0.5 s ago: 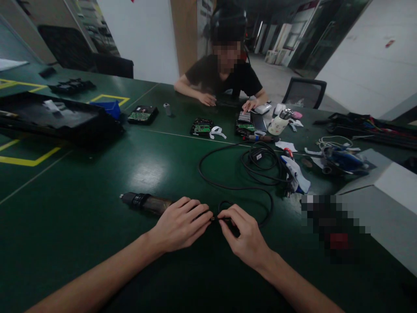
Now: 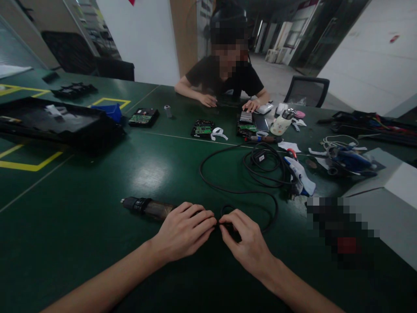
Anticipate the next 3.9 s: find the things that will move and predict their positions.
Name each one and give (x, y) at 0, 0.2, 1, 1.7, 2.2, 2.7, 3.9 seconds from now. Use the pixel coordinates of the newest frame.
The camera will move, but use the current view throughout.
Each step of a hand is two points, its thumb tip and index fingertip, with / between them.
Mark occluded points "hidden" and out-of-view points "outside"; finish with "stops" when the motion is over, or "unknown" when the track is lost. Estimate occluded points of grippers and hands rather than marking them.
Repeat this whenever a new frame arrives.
black and brown electric screwdriver: (162, 210) (162, 211) (158, 216) (134, 287) (132, 290) (133, 297) (137, 289)
black power cable: (252, 177) (252, 176) (257, 187) (266, 265) (263, 273) (262, 258) (263, 258)
left hand: (212, 228)/(217, 220) (212, 228)/(216, 219) (210, 233)/(213, 226) (206, 301)/(210, 282) (207, 303)/(214, 288) (207, 303)/(225, 299) (209, 296)/(224, 284)
right hand: (223, 226)/(219, 224) (224, 226)/(219, 224) (222, 233)/(218, 228) (221, 311)/(219, 301) outside/(219, 306) (223, 296)/(222, 293) (224, 295)/(221, 295)

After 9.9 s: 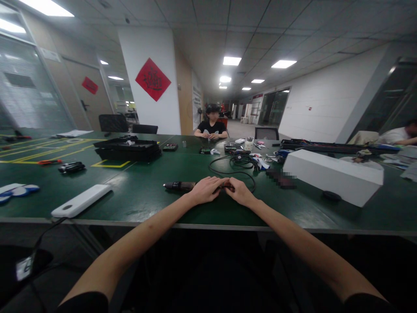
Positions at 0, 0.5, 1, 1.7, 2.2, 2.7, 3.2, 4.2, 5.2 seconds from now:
black and brown electric screwdriver: (189, 186) (189, 187) (189, 186) (189, 186) (189, 186) (189, 186) (165, 183) (188, 180) (189, 184)
left hand: (220, 190)/(229, 179) (220, 190)/(228, 178) (220, 190)/(228, 178) (220, 190)/(229, 178) (220, 189)/(228, 178) (221, 190)/(228, 179) (196, 180)/(203, 165) (216, 185)/(219, 180) (219, 189)/(221, 185)
right hand: (226, 189)/(226, 188) (227, 189)/(226, 188) (226, 189)/(226, 188) (226, 189)/(226, 187) (226, 189)/(225, 187) (226, 189)/(225, 188) (201, 181)/(200, 181) (234, 187)/(234, 186) (227, 188)/(225, 187)

